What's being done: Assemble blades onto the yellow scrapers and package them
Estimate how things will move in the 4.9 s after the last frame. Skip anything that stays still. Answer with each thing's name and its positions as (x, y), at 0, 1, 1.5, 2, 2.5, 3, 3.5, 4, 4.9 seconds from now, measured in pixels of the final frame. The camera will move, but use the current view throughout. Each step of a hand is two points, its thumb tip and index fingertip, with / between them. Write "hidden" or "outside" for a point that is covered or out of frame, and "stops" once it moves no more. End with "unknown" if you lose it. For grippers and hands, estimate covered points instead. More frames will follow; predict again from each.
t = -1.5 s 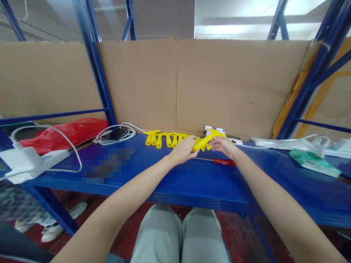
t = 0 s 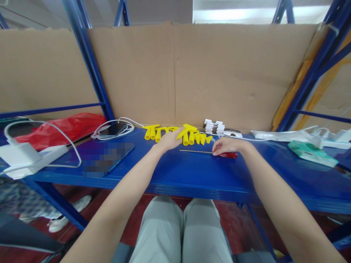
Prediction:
yellow scraper handle: (180, 134) (183, 153) (182, 154) (182, 154) (182, 153) (182, 153) (181, 154) (181, 154) (185, 151)
red-handled screwdriver: (212, 153) (233, 149) stops
metal scraper blade: hidden hidden hidden (230, 138) (202, 137) (199, 142) (199, 146) (199, 146) (201, 148)
left hand: (180, 139)/(182, 127) (189, 156)/(193, 149) (189, 158)/(193, 148) (189, 158)/(191, 148) (188, 158)/(191, 144) (188, 156)/(190, 141) (188, 156)/(190, 140) (187, 156)/(190, 141) (186, 155)/(193, 140)
right hand: (214, 155)/(214, 154) (229, 139)/(232, 141) (227, 137)/(235, 138) (230, 138)/(234, 138) (210, 138)/(210, 140) (204, 145)/(204, 146) (206, 150)/(205, 151) (203, 152)/(202, 152) (199, 149)/(207, 153)

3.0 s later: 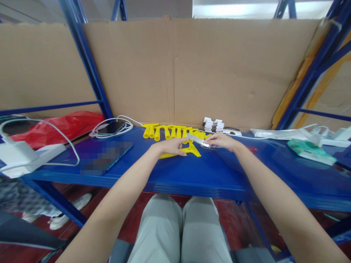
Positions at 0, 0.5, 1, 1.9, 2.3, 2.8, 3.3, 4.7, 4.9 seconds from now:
yellow scraper handle: (180, 152) (180, 152) (180, 152) (184, 150) (186, 151) (188, 151) (185, 153) (182, 153) (182, 153)
metal scraper blade: (198, 140) (198, 144) (198, 145) (200, 146) (200, 147) (204, 148) (199, 151) stops
left hand: (186, 155)/(189, 139) (186, 155)/(189, 139) (186, 154)/(189, 140) (185, 153)/(192, 138) (186, 155)/(198, 144) (189, 154)/(200, 144) (186, 155)/(197, 150) stops
right hand: (203, 143)/(203, 144) (205, 149)/(204, 150) (202, 150)/(201, 150) (198, 148)/(206, 151) (198, 148)/(204, 150) (197, 140)/(201, 143) (214, 136)/(212, 140) (205, 138)/(204, 136) (205, 138)/(205, 135)

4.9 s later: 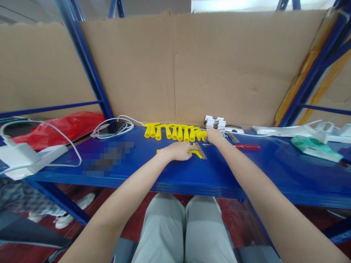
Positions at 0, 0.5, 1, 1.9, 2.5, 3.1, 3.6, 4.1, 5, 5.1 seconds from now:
small yellow clamp plate: (207, 136) (207, 135) (207, 135) (212, 128) (205, 140) (200, 150) stops
right hand: (207, 137)/(207, 134) (210, 136)/(208, 133) (210, 137)/(208, 134) (219, 127)/(219, 124) (204, 136)/(202, 133) (197, 145)/(198, 139) (196, 145)/(196, 140) (197, 147)/(198, 143) (198, 145)/(202, 146) (198, 144)/(204, 145)

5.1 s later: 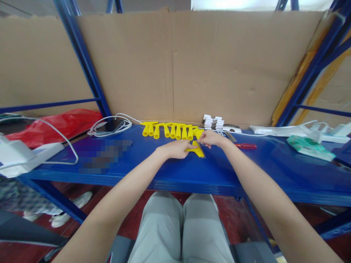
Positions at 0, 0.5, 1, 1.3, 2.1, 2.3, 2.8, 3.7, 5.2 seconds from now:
small yellow clamp plate: (199, 150) (204, 149) (202, 146) (201, 143) (199, 145) (201, 147) (201, 149) (202, 149) (204, 149)
small silver screw: hidden hidden hidden hidden hidden hidden (215, 135) (201, 139) (200, 141)
left hand: (187, 151)/(199, 149) (191, 152)/(202, 148) (192, 149)/(201, 144) (190, 145)/(199, 141) (191, 147)/(198, 142) (192, 150)/(199, 145) (193, 151)/(201, 146) stops
right hand: (196, 143)/(202, 144) (199, 141)/(202, 140) (197, 137)/(200, 139) (198, 136)/(198, 136) (222, 132)/(219, 134) (218, 138)/(215, 137) (214, 135)/(214, 137) (201, 140)/(201, 140) (200, 142)/(201, 137)

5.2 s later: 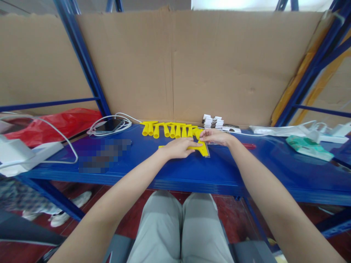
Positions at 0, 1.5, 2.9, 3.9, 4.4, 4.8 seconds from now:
yellow scraper handle: (187, 148) (181, 146) (175, 140) stops
small yellow clamp plate: (203, 149) (198, 146) (192, 134) stops
small silver screw: hidden hidden hidden (222, 134) (205, 128) (198, 131)
left hand: (194, 151)/(201, 146) (188, 146)/(196, 136) (185, 137)/(192, 130) (184, 137)/(192, 129) (183, 136)/(190, 129) (183, 137)/(189, 131)
right hand: (199, 141)/(201, 137) (195, 140)/(192, 135) (223, 136)/(220, 135) (224, 137)/(222, 137) (203, 130)/(205, 129) (197, 132)/(199, 132)

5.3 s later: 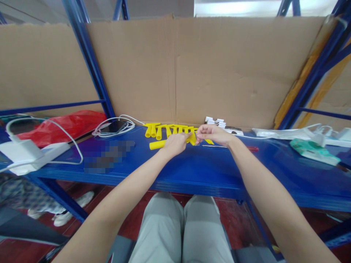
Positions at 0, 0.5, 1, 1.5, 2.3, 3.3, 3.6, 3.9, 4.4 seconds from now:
yellow scraper handle: (175, 142) (169, 137) (174, 149) (174, 151) (175, 152) (173, 152) (173, 151) (172, 152) hidden
small yellow clamp plate: (192, 138) (182, 128) (185, 133) (186, 135) (184, 135) (183, 134) (182, 132) (180, 131) hidden
small silver screw: (197, 134) (205, 122) (198, 129) (193, 134) (192, 135) (190, 135) (190, 132) hidden hidden
left hand: (184, 140)/(191, 133) (185, 130)/(186, 128) (187, 136)/(187, 136) (189, 139)/(189, 140) (188, 139)/(189, 139) (187, 139)/(187, 139) (186, 137)/(186, 136) (183, 135)/(183, 134) unknown
right hand: (198, 138)/(199, 136) (202, 121)/(205, 122) (195, 130)/(198, 129) (193, 136)/(193, 136) (192, 137)/(193, 138) (189, 137)/(192, 134) (191, 131)/(193, 131) (205, 127)/(205, 127) (234, 148)/(237, 148)

